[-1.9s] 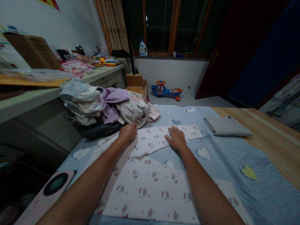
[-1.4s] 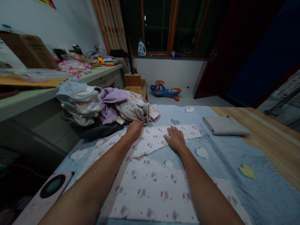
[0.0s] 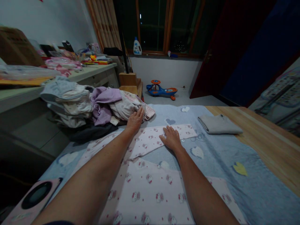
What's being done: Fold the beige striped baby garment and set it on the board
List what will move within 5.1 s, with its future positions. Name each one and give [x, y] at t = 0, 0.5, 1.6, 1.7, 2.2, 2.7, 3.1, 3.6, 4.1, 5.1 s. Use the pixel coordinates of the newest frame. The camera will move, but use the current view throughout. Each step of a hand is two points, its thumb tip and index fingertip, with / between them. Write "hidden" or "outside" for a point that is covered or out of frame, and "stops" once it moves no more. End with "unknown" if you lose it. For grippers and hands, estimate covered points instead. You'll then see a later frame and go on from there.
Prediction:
left hand: [139, 118]/[144, 109] [138, 132]/[142, 125] [141, 142]/[139, 134] [142, 142]/[140, 134] [144, 143]/[144, 133] [140, 140]/[138, 132] [142, 141]/[146, 137] [151, 139]/[150, 132] [150, 138]/[147, 130] [153, 138]/[150, 130]
right hand: [161, 136]/[163, 129] [161, 136]/[163, 129] [158, 137]/[161, 130] [158, 137]/[161, 129] [152, 139]/[155, 131] [160, 134]/[165, 128] [160, 136]/[159, 130] [159, 136]/[159, 130] [160, 135]/[163, 128] [157, 137]/[160, 128]

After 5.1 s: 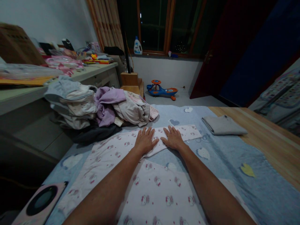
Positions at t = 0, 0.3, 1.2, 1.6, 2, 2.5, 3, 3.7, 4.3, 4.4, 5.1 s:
right hand: [161, 138]/[164, 129] [162, 135]/[164, 128] [161, 136]/[160, 130] [165, 135]/[165, 129] [170, 133]/[170, 130] [170, 133]/[170, 128] [174, 132]/[174, 129] [177, 131]/[177, 128] [181, 130]/[183, 128] [181, 131]/[183, 127] [180, 130]/[186, 126]

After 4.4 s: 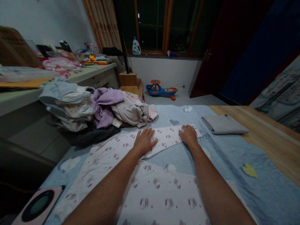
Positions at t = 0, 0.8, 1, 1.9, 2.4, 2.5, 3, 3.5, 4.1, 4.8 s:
right hand: [180, 131]/[183, 127] [180, 130]/[186, 125] [180, 130]/[186, 125] [166, 136]/[164, 130] [160, 140]/[160, 131] [160, 141]/[160, 132] [158, 142]/[157, 133] [156, 144]/[153, 135] [153, 146]/[153, 134] [151, 144]/[153, 134]

